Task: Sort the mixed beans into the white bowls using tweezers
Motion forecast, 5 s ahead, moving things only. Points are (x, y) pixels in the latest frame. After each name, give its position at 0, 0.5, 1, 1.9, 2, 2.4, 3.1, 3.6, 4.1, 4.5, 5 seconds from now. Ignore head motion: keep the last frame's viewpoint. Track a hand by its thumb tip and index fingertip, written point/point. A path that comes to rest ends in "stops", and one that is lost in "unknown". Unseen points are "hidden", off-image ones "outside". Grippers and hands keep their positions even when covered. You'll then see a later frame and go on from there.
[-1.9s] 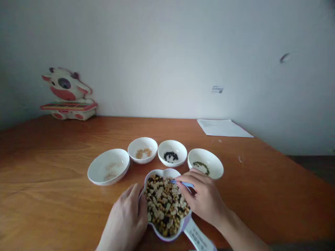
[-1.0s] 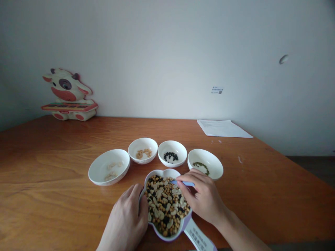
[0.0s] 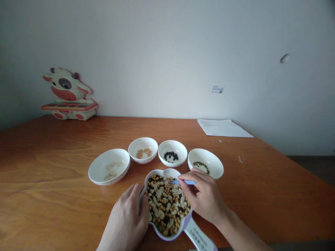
light blue tweezers: (184, 182) (184, 181) (186, 181) (217, 160) (216, 161) (189, 182) (183, 185) stops
right hand: (182, 179)/(178, 183) (182, 180)/(178, 183) (184, 179)/(180, 181) (213, 159)/(211, 158) (211, 160)/(210, 159) (186, 181)/(181, 182) (180, 184)/(177, 187) stops

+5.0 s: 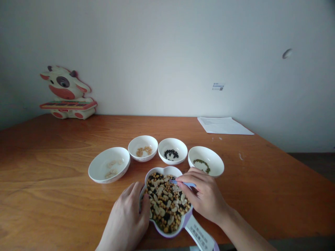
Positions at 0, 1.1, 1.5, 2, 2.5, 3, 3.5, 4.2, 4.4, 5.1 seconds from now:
light blue tweezers: (183, 183) (182, 182) (182, 183) (187, 182) (204, 169) (216, 159) (201, 175) (184, 183) stops
right hand: (181, 182)/(176, 185) (180, 181)/(176, 183) (180, 182)/(176, 184) (184, 182)/(179, 182) (200, 170)/(196, 168) (212, 157)/(211, 157) (198, 175)/(193, 174) (182, 183)/(178, 185) stops

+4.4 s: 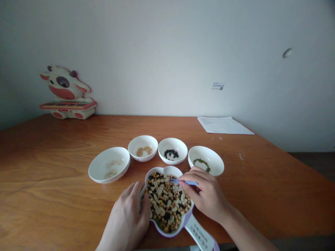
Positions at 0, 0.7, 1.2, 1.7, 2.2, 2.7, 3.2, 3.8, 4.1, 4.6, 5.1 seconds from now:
light blue tweezers: (184, 182) (185, 182) (185, 183) (191, 178) (205, 168) (215, 159) (188, 182) (184, 182) stops
right hand: (182, 181)/(178, 184) (182, 182)/(178, 184) (182, 182)/(178, 184) (188, 178)/(184, 178) (201, 168)/(197, 166) (210, 158)/(209, 157) (187, 182)/(181, 183) (182, 182)/(177, 184) (182, 181)/(177, 182) (182, 180)/(177, 181) (181, 180)/(177, 180)

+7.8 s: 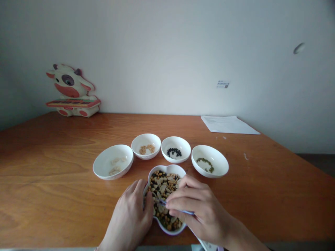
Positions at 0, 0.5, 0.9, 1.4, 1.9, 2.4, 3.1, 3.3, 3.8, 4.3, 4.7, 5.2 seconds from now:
light blue tweezers: (176, 208) (185, 193) (184, 191) (180, 198) (179, 194) (179, 195) (178, 194) (178, 194) (179, 194) (192, 180) (223, 160) (205, 170)
right hand: (170, 211)/(164, 211) (182, 191)/(177, 194) (180, 190)/(174, 192) (174, 198)/(169, 199) (176, 194)/(170, 196) (176, 194)/(171, 197) (175, 195)/(169, 196) (174, 195)/(169, 196) (176, 193)/(169, 196) (190, 179)/(184, 178) (220, 159)/(217, 157) (202, 169)/(199, 167)

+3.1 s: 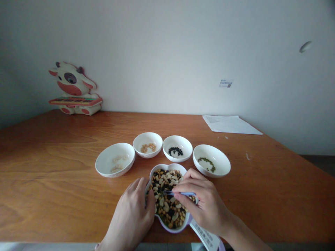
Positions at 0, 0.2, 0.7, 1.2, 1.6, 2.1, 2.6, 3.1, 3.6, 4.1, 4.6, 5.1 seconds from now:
light blue tweezers: (180, 193) (180, 193) (180, 193) (194, 179) (226, 160) (207, 169) (181, 191) (185, 185) (184, 187) (186, 183) (186, 176) (139, 150)
pale peanut half: hidden hidden hidden hidden hidden hidden hidden hidden hidden (166, 178) (165, 172) (126, 153)
left hand: (150, 189)/(152, 196) (150, 189)/(152, 196) (151, 188)/(152, 195) (151, 189)/(151, 196) (151, 189)/(151, 196) (151, 189)/(151, 196) (151, 189)/(152, 196) (151, 188)/(152, 196) (151, 188)/(152, 196) (151, 188)/(152, 196) (148, 187)/(150, 196) (140, 189)/(144, 197)
right hand: (177, 194)/(171, 195) (176, 194)/(171, 194) (177, 192)/(171, 194) (192, 178)/(186, 177) (222, 159)/(220, 156) (204, 169)/(201, 167) (176, 193)/(171, 192) (182, 184)/(176, 185) (180, 184)/(174, 184) (184, 181)/(179, 181) (184, 174)/(180, 174) (136, 149)/(131, 150)

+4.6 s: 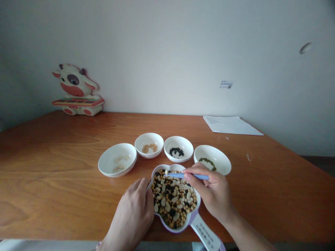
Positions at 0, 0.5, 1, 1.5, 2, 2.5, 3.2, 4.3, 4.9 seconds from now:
light blue tweezers: (188, 176) (142, 151) (171, 155) (172, 180) (175, 174) (174, 176) (173, 175) (170, 150) (172, 151)
pale peanut half: (166, 172) (128, 153) hidden hidden hidden hidden hidden hidden hidden
left hand: (150, 187)/(152, 195) (142, 188)/(146, 197) (143, 189)/(146, 197) (147, 190)/(150, 176) (152, 192)/(153, 169) (152, 193)/(152, 170) stops
right hand: (186, 174)/(182, 173) (138, 150)/(134, 150) (169, 152)/(165, 153) (169, 180)/(166, 182) (176, 174)/(172, 175) (174, 175)/(170, 178) (175, 173)/(171, 176) (171, 148)/(168, 149) (173, 150)/(169, 151)

